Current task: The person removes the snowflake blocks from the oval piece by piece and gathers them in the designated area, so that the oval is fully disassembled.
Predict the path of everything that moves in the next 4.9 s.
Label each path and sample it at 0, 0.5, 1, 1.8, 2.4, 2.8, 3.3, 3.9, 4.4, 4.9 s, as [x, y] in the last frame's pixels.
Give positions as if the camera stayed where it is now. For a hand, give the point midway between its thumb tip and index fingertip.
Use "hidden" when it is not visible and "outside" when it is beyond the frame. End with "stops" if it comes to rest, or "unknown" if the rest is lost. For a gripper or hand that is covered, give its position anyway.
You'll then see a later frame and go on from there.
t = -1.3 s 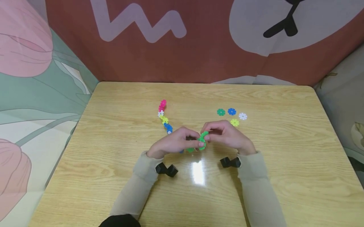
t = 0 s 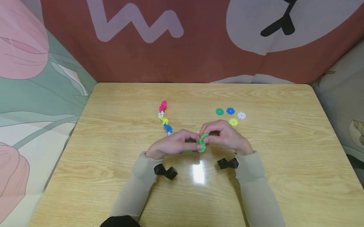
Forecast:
multicolored chain of snowflake blocks: [169, 129] [169, 129] [168, 131] [167, 133] [167, 134] [165, 134] [164, 133] [161, 132] stops
light green snowflake block: [204, 136] [205, 128] [217, 111] [212, 117] [210, 116] [207, 116] stops
light green snowflake block: [202, 146] [202, 142] [203, 142] [205, 144] [206, 146] [206, 143] [206, 139] [201, 132] [202, 127] [203, 125]
dark blue snowflake block: hidden hidden hidden [200, 145] [201, 147] [201, 145] [200, 142] [197, 135] [197, 134] [199, 131]
light green snowflake block: [189, 151] [191, 149] [192, 149] [194, 145] [194, 146] [194, 145] [193, 142] [191, 136] [191, 135] [193, 133]
left hand: [204, 150] [206, 145] [205, 146] [208, 150] [206, 153] [206, 151] [206, 147] [205, 139] [205, 133] [206, 134]
right hand: [204, 143] [205, 133] [217, 113] [217, 118] [214, 116] [214, 116] [216, 116] [204, 129] [201, 132] [203, 129]

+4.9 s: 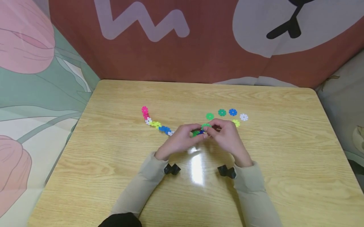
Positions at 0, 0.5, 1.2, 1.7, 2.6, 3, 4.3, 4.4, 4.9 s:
light green snowflake block: [206, 125] [205, 124] [208, 120] [215, 117] [229, 115] [224, 123] [219, 126] stops
dark blue snowflake block: [202, 132] [202, 130] [204, 129] [204, 133] [206, 135] [206, 136] [207, 133] [207, 132] [210, 134]
light green snowflake block: [196, 133] [195, 131] [196, 131] [197, 135] [199, 137] [199, 137] [202, 140] stops
right hand: [206, 130] [205, 129] [207, 124] [213, 119] [231, 116] [228, 123] [212, 129] [210, 134] [206, 139]

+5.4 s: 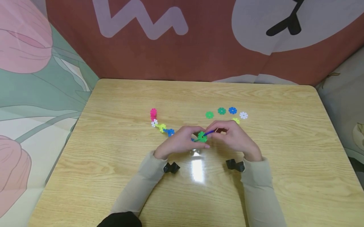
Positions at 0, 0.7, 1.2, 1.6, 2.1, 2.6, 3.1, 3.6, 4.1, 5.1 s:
dark blue snowflake block: [210, 132] [211, 130] [210, 127] [211, 126] [222, 118] [242, 115] [246, 125] [243, 128] stops
light green snowflake block: [202, 137] [203, 135] [202, 133] [203, 132] [203, 132] [205, 135] [207, 136] [207, 136] [207, 136] [206, 128]
right hand: [208, 135] [209, 133] [209, 131] [209, 130] [222, 121] [244, 114] [250, 123] [247, 127] [248, 129] [204, 132]

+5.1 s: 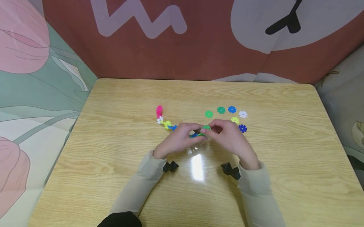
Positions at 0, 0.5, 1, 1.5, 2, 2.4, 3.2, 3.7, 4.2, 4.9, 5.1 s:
light green snowflake block: [206, 127] [208, 127] [211, 123] [212, 121] [222, 115] [230, 111] [207, 127] [205, 127] [206, 128] stops
light green snowflake block: [201, 135] [202, 134] [204, 131] [204, 128] [206, 129] stops
right hand: [205, 131] [205, 132] [208, 127] [209, 125] [220, 117] [229, 112] [210, 128] [210, 130] [211, 127] [206, 133] [207, 134]

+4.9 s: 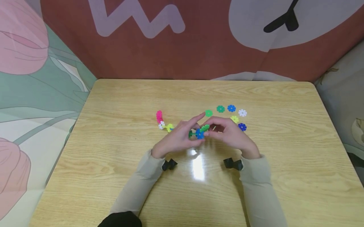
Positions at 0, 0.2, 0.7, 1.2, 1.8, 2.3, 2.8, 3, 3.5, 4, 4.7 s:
light green snowflake block: [205, 129] [205, 130] [207, 128] [212, 122] [225, 115] [231, 116] [223, 127] [220, 130] [217, 132] stops
left hand: [207, 128] [208, 131] [206, 138] [206, 137] [206, 136] [206, 136] [207, 136] [207, 136] [206, 136] [206, 136] [204, 130]
right hand: [205, 132] [206, 133] [206, 131] [211, 125] [226, 116] [233, 116] [227, 127] [224, 129] [220, 131] [220, 132] [201, 130]

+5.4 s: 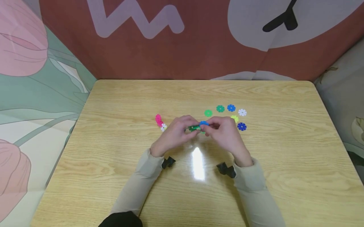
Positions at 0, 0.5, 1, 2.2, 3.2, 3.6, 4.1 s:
blue snowflake block: [204, 124] [204, 123] [205, 122] [218, 116] [232, 124] [229, 131] [229, 133]
right hand: [203, 127] [203, 126] [205, 125] [216, 116] [236, 124] [232, 130] [233, 133]

